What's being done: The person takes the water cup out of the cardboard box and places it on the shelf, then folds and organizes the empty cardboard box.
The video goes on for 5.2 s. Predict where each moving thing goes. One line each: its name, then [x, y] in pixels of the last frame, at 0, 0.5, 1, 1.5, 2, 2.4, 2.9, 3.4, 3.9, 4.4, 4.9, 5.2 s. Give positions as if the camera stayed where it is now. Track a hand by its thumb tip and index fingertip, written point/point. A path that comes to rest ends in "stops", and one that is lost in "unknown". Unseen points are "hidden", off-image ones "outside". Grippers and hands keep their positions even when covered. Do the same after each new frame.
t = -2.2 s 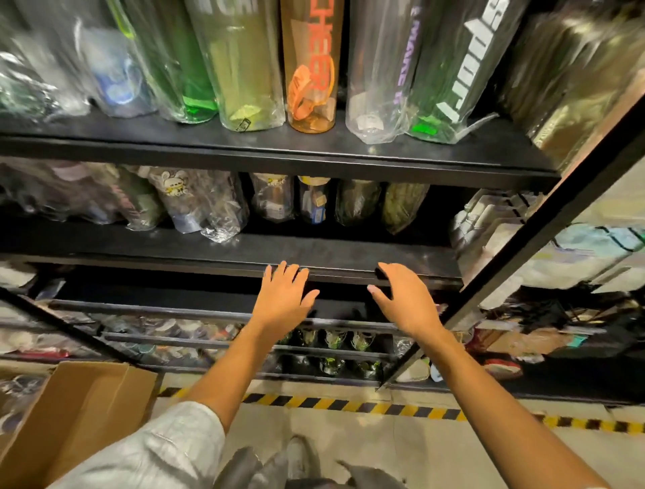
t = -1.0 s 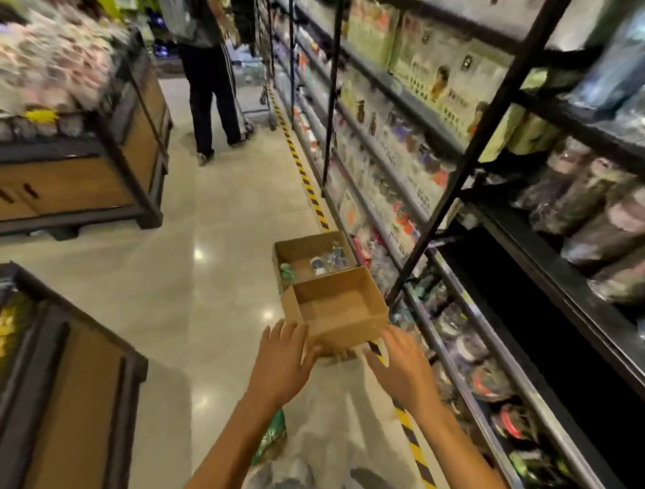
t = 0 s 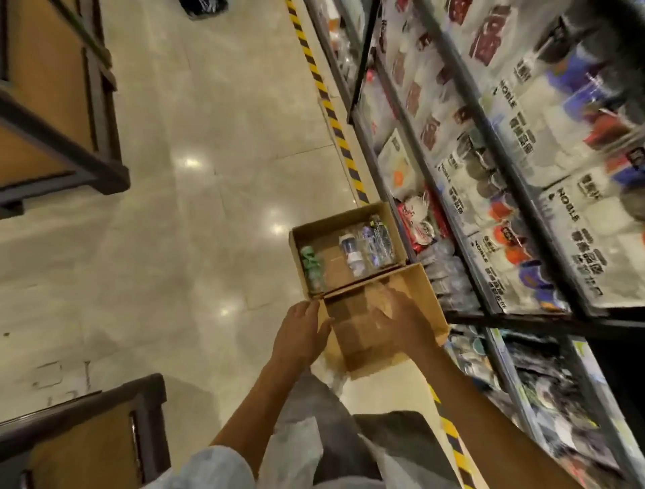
clear bottle with pale green lid and handle: [312, 269] [312, 269] [313, 267] [316, 263] [341, 243] [437, 253] outside outside outside outside outside outside
clear bottle with cream lid and red sticker: [353, 255] [353, 255] [349, 252] [350, 250] [382, 231] [513, 261] outside outside outside outside outside outside
left hand: [330, 317]/[317, 301] [325, 254]/[320, 258] [322, 260]/[304, 268] [325, 257]/[306, 262] [353, 243]/[348, 234] [461, 265]/[444, 231] outside outside outside outside outside outside
right hand: [368, 303]/[377, 289] [342, 241]/[352, 238] [342, 254]/[355, 250] [343, 253]/[359, 247] [372, 229]/[388, 225] [499, 258]/[542, 241] outside outside outside outside outside outside

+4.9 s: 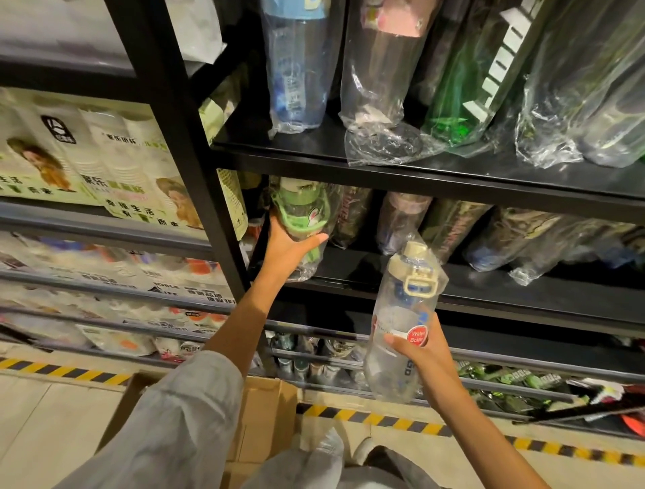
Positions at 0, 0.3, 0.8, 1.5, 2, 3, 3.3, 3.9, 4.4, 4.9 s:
clear bottle with cream lid and red sticker: [405, 321] [390, 301] [360, 253] [353, 237] stops
left hand: [327, 238]/[288, 206] [320, 249]/[274, 213] [304, 278]/[275, 249] [303, 278]/[275, 249] [303, 279]/[274, 249] [298, 297]/[270, 272] [275, 377]/[252, 357] outside outside [156, 460]/[152, 467]
right hand: [387, 339]/[403, 302] [367, 316]/[389, 278] [337, 267]/[368, 233] [331, 244]/[363, 231] [333, 237]/[365, 232] [359, 268]/[394, 240] [338, 356]/[349, 314] outside/[204, 471] [114, 466]/[129, 438] [150, 418]/[165, 393]

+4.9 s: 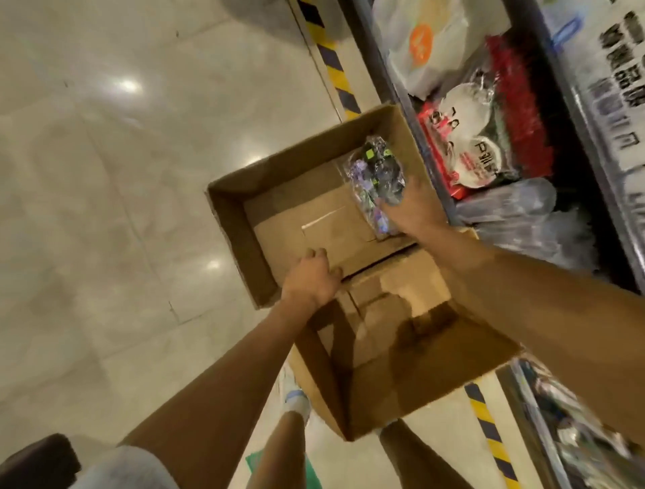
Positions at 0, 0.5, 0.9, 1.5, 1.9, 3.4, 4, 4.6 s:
purple bottle: [367, 194] [367, 194] [367, 194] [369, 198] [353, 211] hidden hidden hidden
black bottle with lime Hi lettering: [387, 176] [383, 182] [403, 178] [455, 183] [473, 231] hidden hidden hidden
left hand: [340, 265]/[324, 259] [339, 231]/[327, 233] [364, 203]/[343, 206] [387, 202]/[356, 197] [371, 228]/[359, 210] unknown
right hand: [372, 201]/[407, 185] [367, 197]/[398, 178] [387, 184]/[407, 166] [438, 192]/[438, 187] [458, 233]/[459, 219] unknown

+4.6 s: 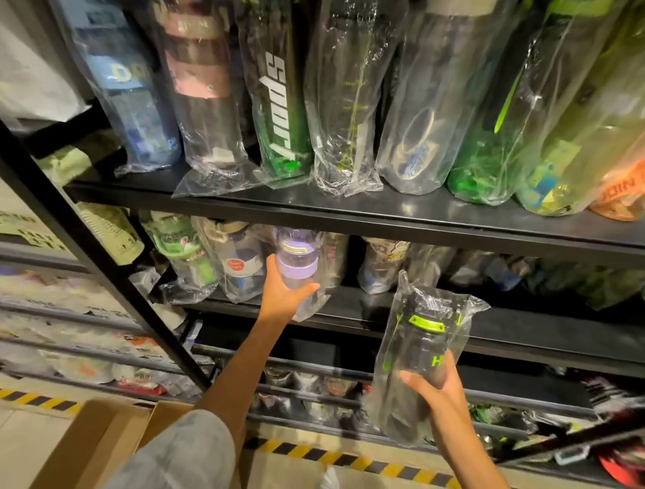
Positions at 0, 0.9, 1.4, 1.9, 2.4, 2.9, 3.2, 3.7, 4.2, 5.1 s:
black bottle with lime Hi lettering: [418, 363] [389, 377] [367, 343] [341, 289] [341, 273] [344, 272] [345, 272] [334, 282] stops
left hand: [316, 286]/[291, 257] [318, 275]/[289, 252] [297, 298]/[265, 269] [280, 326]/[270, 304] [274, 316]/[270, 305] [275, 323]/[270, 308] [278, 322]/[270, 305] [252, 330]/[242, 304] [114, 212]/[95, 181] [167, 124]/[135, 98]
right hand: [398, 379]/[415, 340] [367, 391]/[398, 350] [344, 359]/[372, 321] [316, 303]/[357, 275] [322, 282]/[352, 269] [327, 277]/[358, 271] [328, 283]/[361, 273] [328, 305]/[343, 284] [156, 171]/[203, 144] [170, 118]/[230, 115]

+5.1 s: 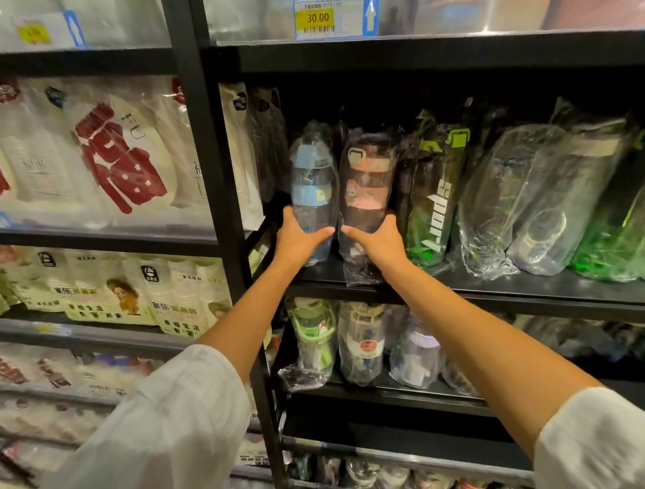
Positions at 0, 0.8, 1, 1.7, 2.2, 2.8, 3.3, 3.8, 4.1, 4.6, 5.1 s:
light blue bottle: [312, 200] [300, 206] [298, 207] stops
clear bottle with pink lid and band: [366, 200] [360, 210] stops
clear gray bottle with measuring marks: [496, 202] [496, 202] [496, 202] [496, 202] [495, 198] [495, 204] [500, 206] [496, 207] [496, 208] [508, 211] [508, 211]
left hand: [333, 228]/[301, 209] [330, 238]/[282, 210] [330, 233]/[272, 207] [448, 237]/[393, 207] [454, 232]/[402, 213] [451, 239]/[416, 220] [451, 246]/[414, 224] [453, 248]/[409, 218] [448, 248]/[411, 220] [475, 251]/[402, 224] [593, 296]/[541, 277]
right hand: [342, 224]/[376, 218] [341, 237]/[371, 218] [365, 237]/[392, 221] [482, 223]/[529, 211] [458, 224]/[513, 211] [465, 232]/[501, 219] [469, 240]/[504, 226] [468, 239]/[503, 224] [467, 239]/[504, 223] [525, 250]/[546, 233] outside

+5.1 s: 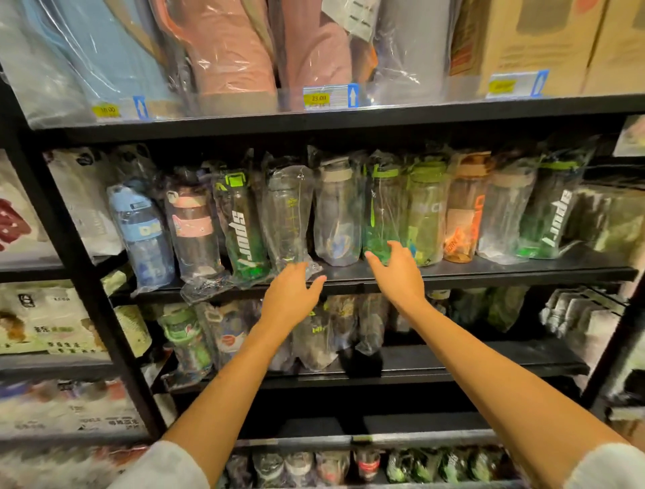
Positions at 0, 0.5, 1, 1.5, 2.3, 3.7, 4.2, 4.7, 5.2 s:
yellow-green bottle: [426, 212] [426, 212] [426, 212] [426, 212] [426, 212] [422, 208] [427, 212] [434, 213] [453, 214]
orange bottle: [467, 208] [467, 208] [467, 208] [467, 208] [467, 208] [472, 202] [479, 207] [485, 209] [491, 204]
left hand: [323, 274]/[307, 266] [352, 236]/[309, 222] [357, 233]/[329, 229] [356, 240]/[331, 234] [354, 239]/[310, 228] [445, 231]/[399, 219] [450, 236]/[406, 223] [458, 236]/[406, 222] [535, 252]/[507, 229]
right hand: [367, 250]/[390, 241] [367, 230]/[405, 215] [361, 228]/[401, 213] [363, 230]/[394, 213] [386, 230]/[414, 215] [452, 227]/[473, 215] [461, 232]/[480, 215] [467, 234]/[486, 216] [555, 225]/[563, 221]

